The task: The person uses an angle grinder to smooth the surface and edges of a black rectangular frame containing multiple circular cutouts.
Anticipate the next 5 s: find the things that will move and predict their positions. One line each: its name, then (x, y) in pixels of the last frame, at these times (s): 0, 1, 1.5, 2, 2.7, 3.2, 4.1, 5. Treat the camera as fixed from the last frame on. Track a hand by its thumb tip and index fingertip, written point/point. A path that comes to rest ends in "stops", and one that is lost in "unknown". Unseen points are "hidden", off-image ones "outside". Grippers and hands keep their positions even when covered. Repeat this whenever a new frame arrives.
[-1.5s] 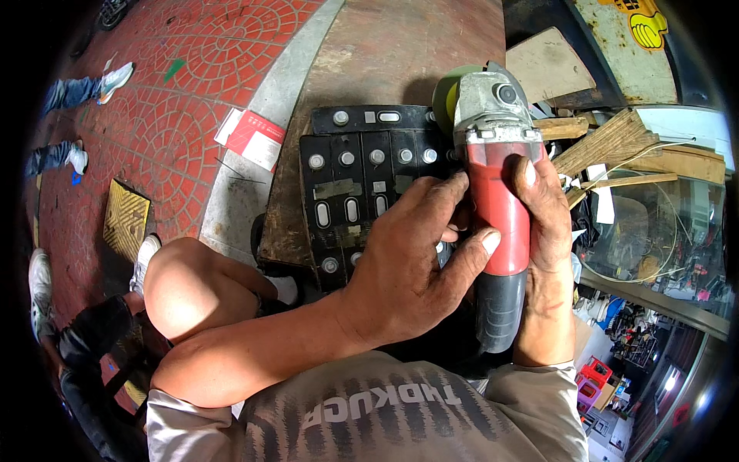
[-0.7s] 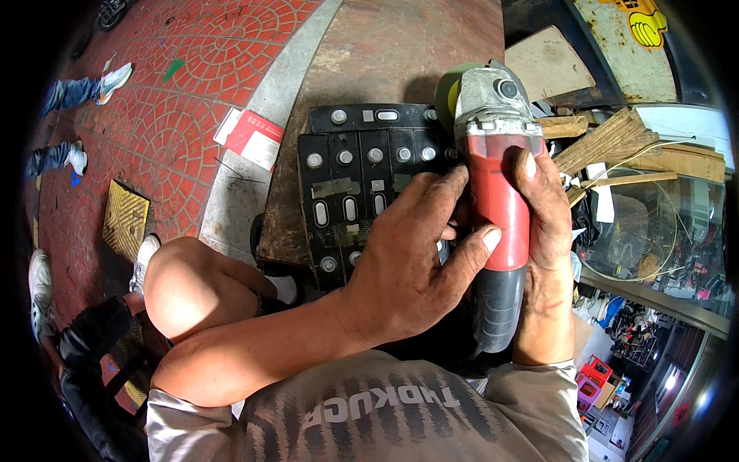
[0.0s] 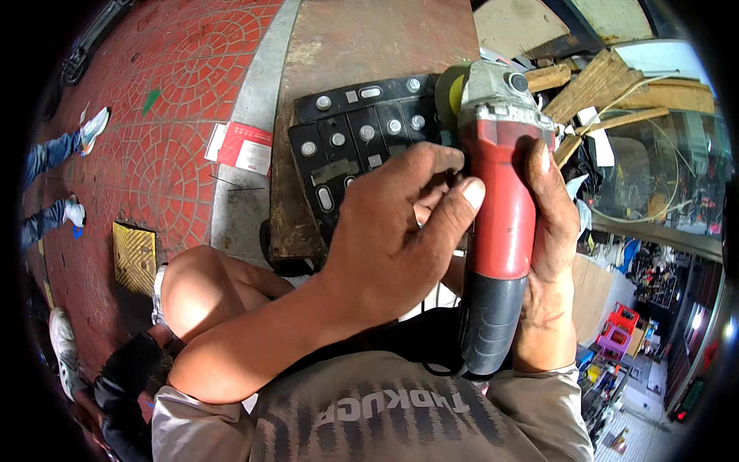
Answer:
red and black angle grinder: (502, 202) (474, 200) (471, 195) (470, 197) (471, 198) (468, 193) (468, 189) (474, 188)
left hand: (474, 185)/(462, 175) (444, 167)/(443, 187) (441, 166)/(439, 185) (442, 167)/(438, 187) (443, 168)/(439, 183) (438, 163)/(441, 173) (437, 162)/(447, 162) (445, 169)/(452, 144)
right hand: (544, 138)/(502, 113) (525, 121)/(482, 101) (517, 117)/(476, 98) (518, 120)/(476, 101) (529, 119)/(479, 103) (523, 115)/(473, 98) (521, 106)/(469, 95) (528, 107)/(475, 94)

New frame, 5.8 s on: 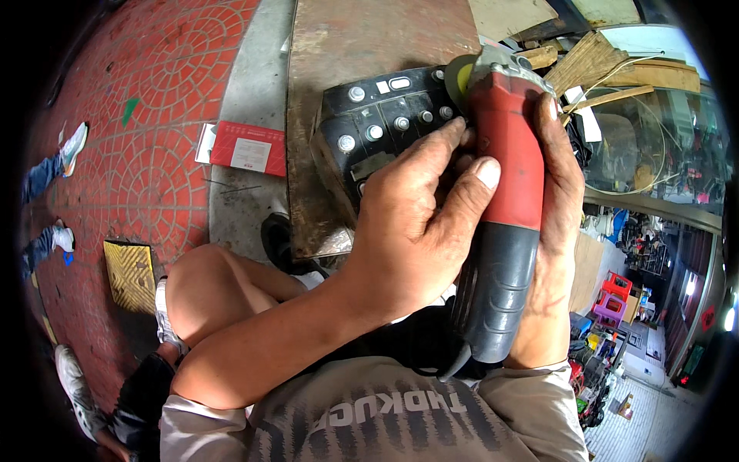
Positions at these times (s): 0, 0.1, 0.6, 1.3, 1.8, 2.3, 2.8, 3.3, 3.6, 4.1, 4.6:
red and black angle grinder: (510, 176) (511, 178) (508, 175) (507, 177) (565, 160) (553, 144) (547, 141) stops
left hand: (495, 166)/(484, 136) (496, 171)/(485, 136) (493, 168)/(482, 134) (491, 177)/(474, 131) (539, 156)/(521, 148) (538, 140)/(514, 132) (537, 140)/(514, 121) (529, 141)/(516, 122) (540, 142)/(515, 130) stops
right hand: (554, 100)/(497, 88) (557, 103)/(501, 90) (555, 97)/(493, 87) (557, 98)/(494, 86) (597, 102)/(549, 81) (574, 95)/(533, 61) (571, 95)/(527, 71) (571, 93)/(524, 76) (572, 94)/(526, 77) (566, 98)/(523, 67) (565, 96)/(521, 67)

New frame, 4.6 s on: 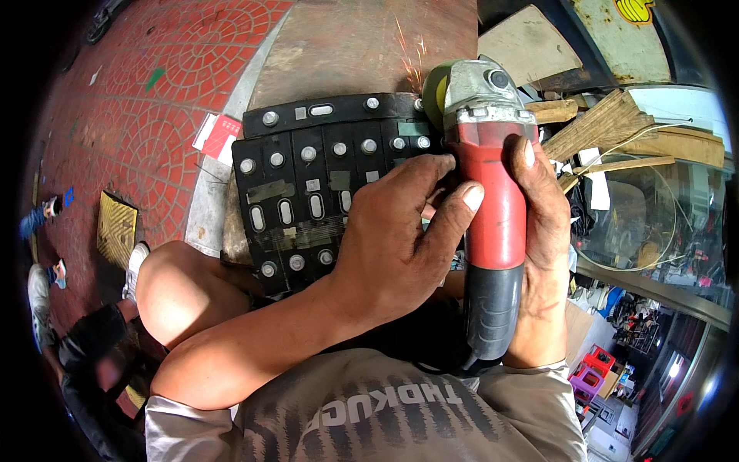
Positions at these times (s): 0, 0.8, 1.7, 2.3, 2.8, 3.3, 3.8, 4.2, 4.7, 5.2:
right hand: (528, 137)/(489, 102) (527, 125)/(485, 97) (534, 127)/(488, 105) (534, 128)/(490, 106) (532, 123)/(485, 101) (533, 120)/(483, 100) (534, 127)/(487, 106) (532, 123)/(482, 103) (534, 133)/(493, 104) (534, 138)/(493, 113)

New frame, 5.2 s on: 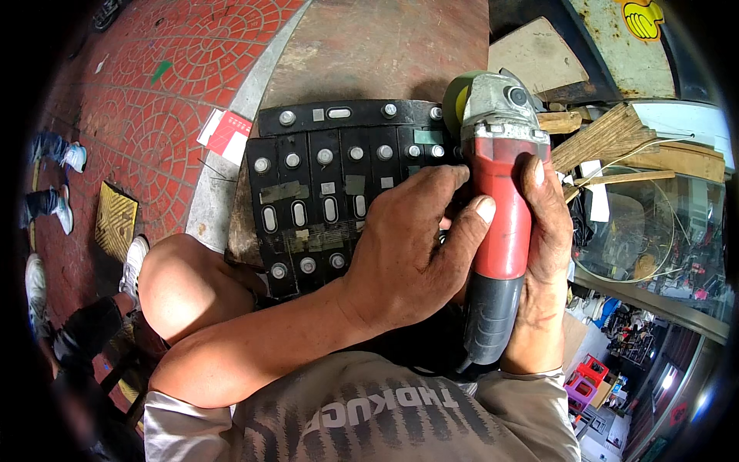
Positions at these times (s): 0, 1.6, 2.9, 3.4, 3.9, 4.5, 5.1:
right hand: (545, 154)/(505, 126) (533, 159)/(506, 110) (539, 155)/(504, 118) (540, 159)/(506, 118) (541, 160)/(506, 121) (536, 164)/(509, 113) (534, 163)/(507, 109)

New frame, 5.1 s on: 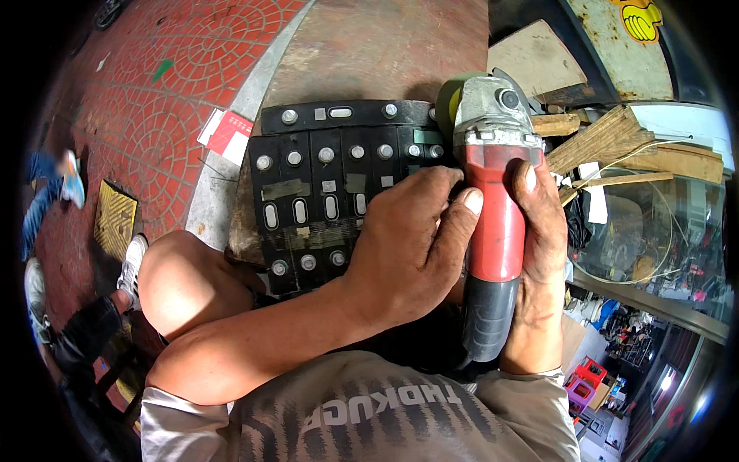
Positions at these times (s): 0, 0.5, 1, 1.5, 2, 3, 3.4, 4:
left hand: (474, 198)/(464, 195) (475, 194)/(466, 185) (472, 191)/(464, 184) (474, 192)/(463, 176) (474, 194)/(463, 176) (474, 195)/(464, 176) (475, 195)/(465, 175) (482, 207)/(469, 180)
right hand: (530, 162)/(505, 110) (529, 156)/(507, 110) (526, 145)/(502, 102) (539, 141)/(500, 118) (541, 140)/(499, 115) (528, 148)/(501, 104) (526, 145)/(500, 104) (544, 155)/(505, 124)

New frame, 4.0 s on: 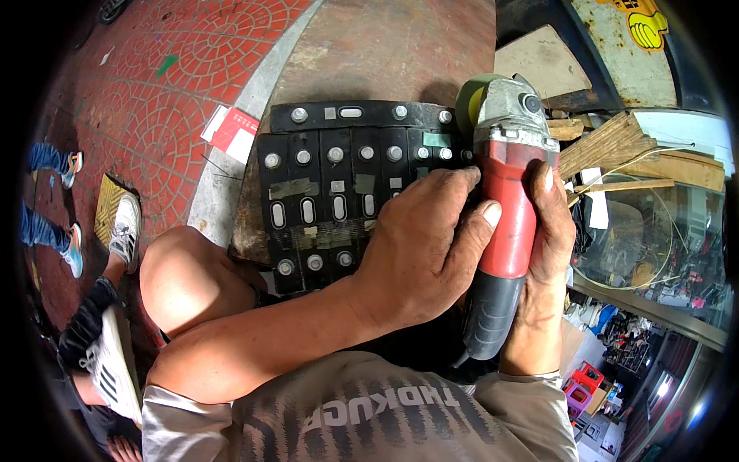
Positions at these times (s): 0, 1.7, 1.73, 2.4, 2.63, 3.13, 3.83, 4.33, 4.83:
red and black angle grinder: (510, 211) (504, 212) (504, 212) (506, 213) (506, 215) (507, 216) (503, 217) (577, 224) (535, 225)
left hand: (490, 210)/(477, 183) (485, 203)/(474, 194) (484, 203)/(474, 195) (486, 204)/(472, 196) (488, 206)/(473, 197) (488, 209)/(472, 197) (485, 210)/(469, 200) (498, 241)/(493, 191) (498, 224)/(488, 200)
right hand: (552, 161)/(513, 128) (539, 165)/(515, 111) (539, 165)/(515, 111) (534, 162)/(514, 109) (541, 166)/(517, 113) (544, 162)/(511, 125) (537, 171)/(514, 110) (637, 190)/(574, 155) (588, 179)/(549, 136)

